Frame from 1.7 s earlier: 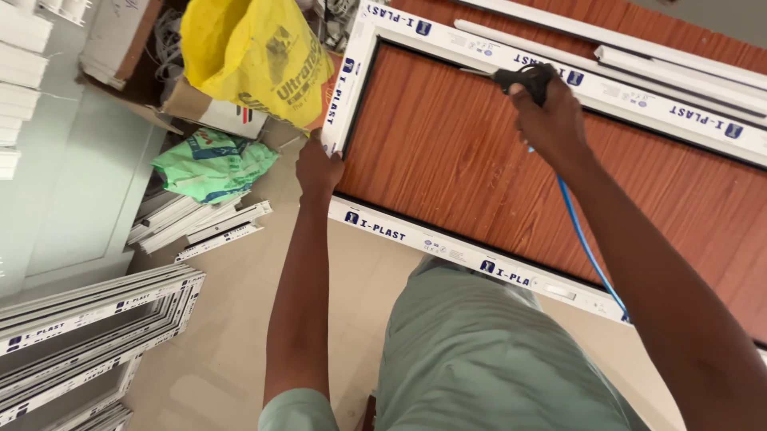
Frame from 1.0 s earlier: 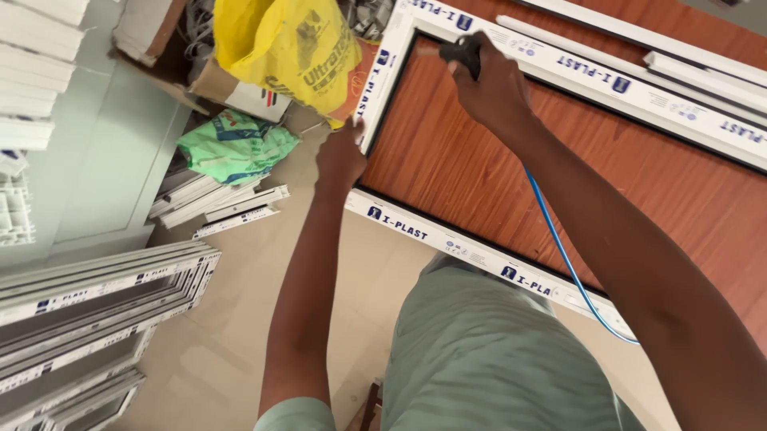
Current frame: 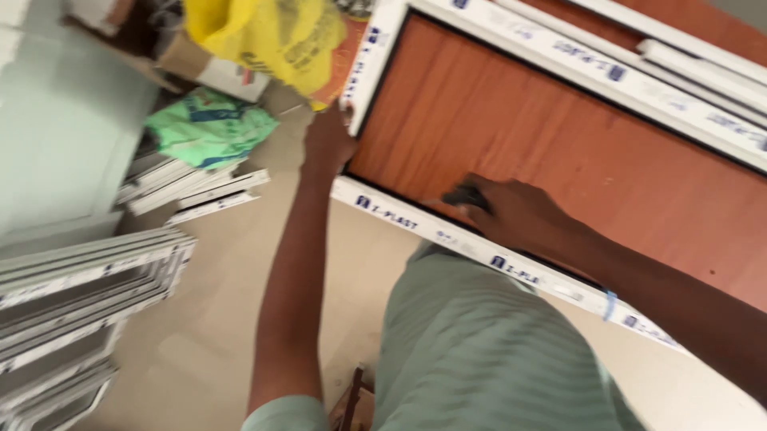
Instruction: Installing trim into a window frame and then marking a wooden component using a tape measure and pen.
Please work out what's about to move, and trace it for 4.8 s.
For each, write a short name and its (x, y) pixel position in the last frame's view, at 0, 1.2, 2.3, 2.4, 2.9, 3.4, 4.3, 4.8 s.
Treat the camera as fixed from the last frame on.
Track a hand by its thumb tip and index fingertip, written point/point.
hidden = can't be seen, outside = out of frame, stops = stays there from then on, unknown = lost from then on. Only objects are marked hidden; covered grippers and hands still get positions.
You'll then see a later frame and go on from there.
black air blow gun with blue hose: (467, 196) outside outside outside outside outside hidden hidden
left hand: (351, 124)/(342, 109) (377, 140)/(352, 107) outside outside outside outside outside (605, 420)/(655, 420)
right hand: (462, 211)/(458, 195) outside outside outside outside outside (658, 428)/(666, 427) unknown

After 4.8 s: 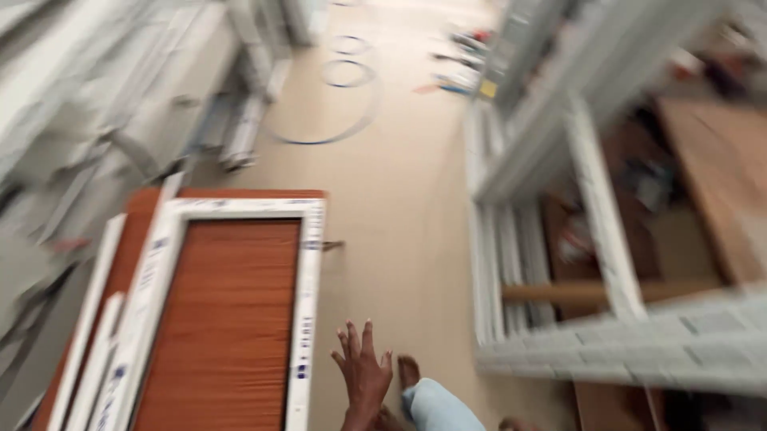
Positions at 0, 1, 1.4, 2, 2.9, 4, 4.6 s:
left hand: (389, 358)/(366, 325) outside outside outside outside outside outside

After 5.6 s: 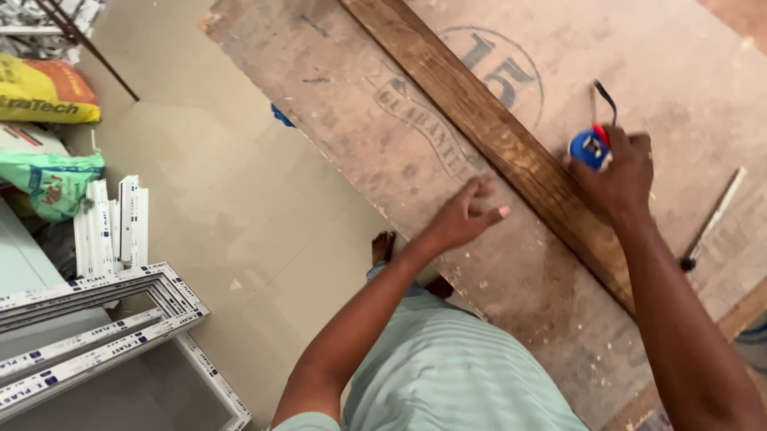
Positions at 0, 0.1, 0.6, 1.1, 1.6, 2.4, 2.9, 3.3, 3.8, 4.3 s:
long brown wooden plank: (527, 165) (527, 165) (553, 188) (609, 170) (656, 162) (765, 150) stops
blue tape measure with black strap: (588, 150) (566, 166) (463, 246) (458, 254) (455, 265) (481, 273) (502, 259) (505, 219) (496, 224) (492, 228)
dark marker pen: (608, 144) (587, 158) (592, 224) (622, 203) (677, 230) (606, 269) (612, 302) (548, 301) (586, 290) (578, 294)
red pen cap: (600, 133) (579, 148) (577, 215) (609, 195) (665, 221) (603, 250) (569, 248) stops
left hand: (505, 211)/(488, 169) (500, 205)/(493, 182) (464, 225)/(472, 234) (459, 230)/(468, 241) (455, 240)/(464, 249) (493, 248)/(502, 254) (509, 282)/(526, 249) (513, 238)/(530, 219) (494, 242)/(521, 225) (493, 245)/(518, 226)
right hand: (564, 163)/(596, 130) (546, 186)/(575, 149) (554, 236)/(578, 208) (595, 208)/(612, 181) (652, 233)/(667, 214) (602, 262)/(606, 248) (586, 290)/(606, 289) (540, 294)/(557, 294) (578, 292)/(602, 287) (575, 298)/(586, 293)

